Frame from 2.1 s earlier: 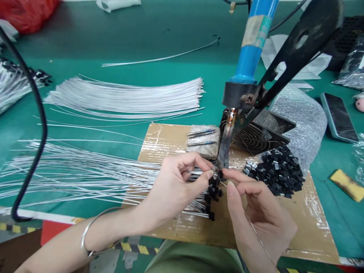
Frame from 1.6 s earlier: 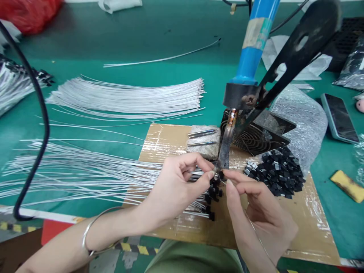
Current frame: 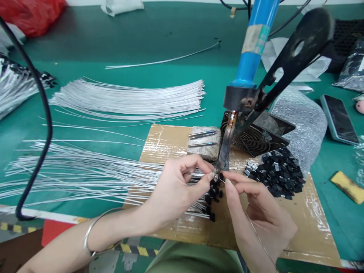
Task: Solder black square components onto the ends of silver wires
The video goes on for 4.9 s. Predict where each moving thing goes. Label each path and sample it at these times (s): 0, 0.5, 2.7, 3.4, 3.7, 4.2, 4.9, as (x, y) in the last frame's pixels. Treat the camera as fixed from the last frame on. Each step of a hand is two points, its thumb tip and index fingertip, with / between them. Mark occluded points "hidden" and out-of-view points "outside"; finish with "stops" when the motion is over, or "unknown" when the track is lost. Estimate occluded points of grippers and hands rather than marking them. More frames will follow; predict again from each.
thin solder wire: (252, 225) (252, 225) (263, 227) (238, 233) (241, 230) (249, 201) (249, 228)
silver wire pair: hidden hidden (138, 180) (183, 198) (189, 195) (191, 191) (196, 192)
left hand: (215, 173)/(212, 181) (215, 174)/(212, 182) (166, 181)/(159, 188) (200, 198)/(193, 211) (204, 197)/(200, 208) (214, 194)/(204, 201) (216, 192)/(207, 199)
right hand: (227, 186)/(228, 194) (228, 184)/(229, 193) (264, 204)/(254, 207) (210, 204)/(209, 216) (216, 201)/(215, 213) (259, 196)/(233, 196) (220, 196)/(212, 194)

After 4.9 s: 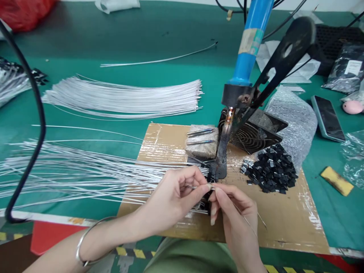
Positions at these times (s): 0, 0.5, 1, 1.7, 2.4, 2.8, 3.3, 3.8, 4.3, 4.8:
thin solder wire: (246, 219) (247, 218) (250, 214) (249, 216) (248, 218) (254, 214) (248, 216) (280, 218) (283, 225) (269, 210)
black square component: hidden hidden hidden hidden hidden hidden hidden hidden (252, 182) (240, 180)
left hand: (214, 187)/(206, 194) (214, 188)/(206, 196) (212, 188)/(205, 198) (212, 187)/(207, 195) (211, 184)/(208, 193) (212, 189)/(206, 199) (211, 187)/(206, 194) (210, 184)/(208, 188) (209, 183)/(207, 189) (207, 182)/(203, 187)
right hand: (218, 190)/(210, 190) (216, 191)/(211, 195) (218, 191)/(212, 196) (218, 189)/(212, 192) (218, 188)/(214, 189) (218, 190)/(215, 196) (218, 188)/(213, 191) (247, 186)/(246, 179) (254, 185)/(255, 184) (240, 181)/(239, 182)

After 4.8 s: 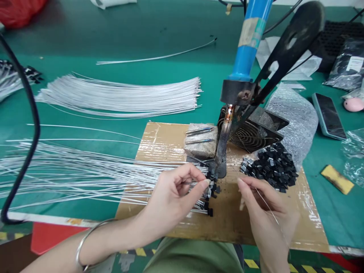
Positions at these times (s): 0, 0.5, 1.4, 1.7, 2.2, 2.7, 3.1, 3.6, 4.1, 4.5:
thin solder wire: (270, 210) (250, 210) (240, 196) (246, 215) (253, 211) (255, 208) (255, 209) (254, 210) (251, 213) (251, 213)
silver wire pair: (193, 184) (195, 185) (196, 178) (196, 176) (196, 171) stops
black square component: (239, 180) (214, 185) (216, 178) (215, 176) (215, 170) stops
left hand: (206, 182)/(202, 187) (211, 183)/(208, 191) (212, 175)/(209, 183) (212, 173)/(209, 180) (212, 167)/(208, 175) stops
right hand: (240, 180)/(239, 181) (219, 183)/(218, 184) (242, 187)/(234, 188) (234, 187)/(231, 201) (232, 179)/(235, 195) (233, 176)/(235, 193) (232, 178)/(235, 195) (233, 177)/(235, 194) (229, 182)/(233, 197) (228, 182)/(232, 195)

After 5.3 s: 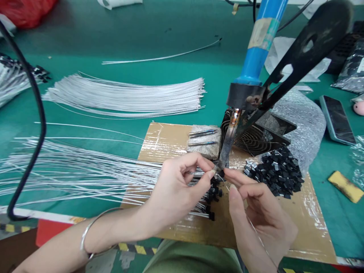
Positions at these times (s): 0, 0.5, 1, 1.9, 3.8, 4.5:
thin solder wire: (251, 224) (248, 225) (248, 225) (241, 228) (266, 221) (298, 224)
silver wire pair: (198, 175) (198, 176) (198, 176) (199, 176) (191, 181) hidden
left hand: (213, 171)/(213, 178) (213, 173)/(212, 179) (212, 173)/(211, 179) (213, 173)/(212, 180) (200, 180)/(205, 184) (174, 113)/(172, 115)
right hand: (232, 187)/(232, 202) (227, 189)/(229, 202) (228, 189)/(230, 202) (224, 191)/(226, 199) (249, 183)/(250, 192) (281, 192)/(279, 196)

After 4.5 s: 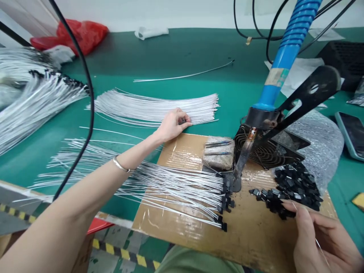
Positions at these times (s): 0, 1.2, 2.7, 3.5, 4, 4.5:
thin solder wire: (318, 246) (282, 247) (271, 238) (264, 227) (264, 227) (264, 231)
silver wire pair: (154, 124) (139, 146) (210, 195) stops
left hand: (191, 124)/(189, 125) (189, 178)/(181, 180) (228, 196)/(220, 202) stops
right hand: (297, 208)/(295, 212) (281, 221)/(269, 227) (252, 202)/(235, 198) (234, 204)/(229, 205) (234, 204)/(228, 205) (235, 201)/(229, 203)

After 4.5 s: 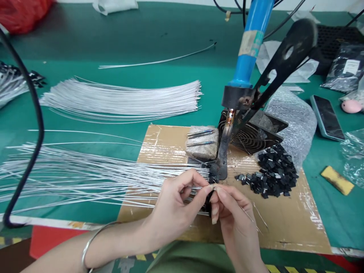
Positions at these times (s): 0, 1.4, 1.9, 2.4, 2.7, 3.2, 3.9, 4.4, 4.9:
thin solder wire: (246, 214) (247, 209) (244, 215) (274, 219) (275, 217) (291, 216) (252, 213) (250, 214) (238, 194)
black square component: hidden hidden hidden (243, 177) (242, 178) (250, 177) (217, 186) (217, 187) (215, 182)
left hand: (211, 187)/(206, 194) (208, 184)/(205, 196) (209, 184)/(205, 192) (208, 181)/(208, 185) (208, 183)/(208, 189) (209, 183)/(209, 190) (213, 184)/(210, 193) (216, 184)/(212, 193) (215, 180)/(212, 190)
right hand: (219, 189)/(213, 192) (218, 190)/(213, 192) (217, 189)/(212, 189) (244, 179)/(241, 173) (244, 178)/(247, 179) (248, 180)/(251, 184) (222, 180)/(221, 191) (222, 179)/(223, 192) (242, 189)/(231, 172)

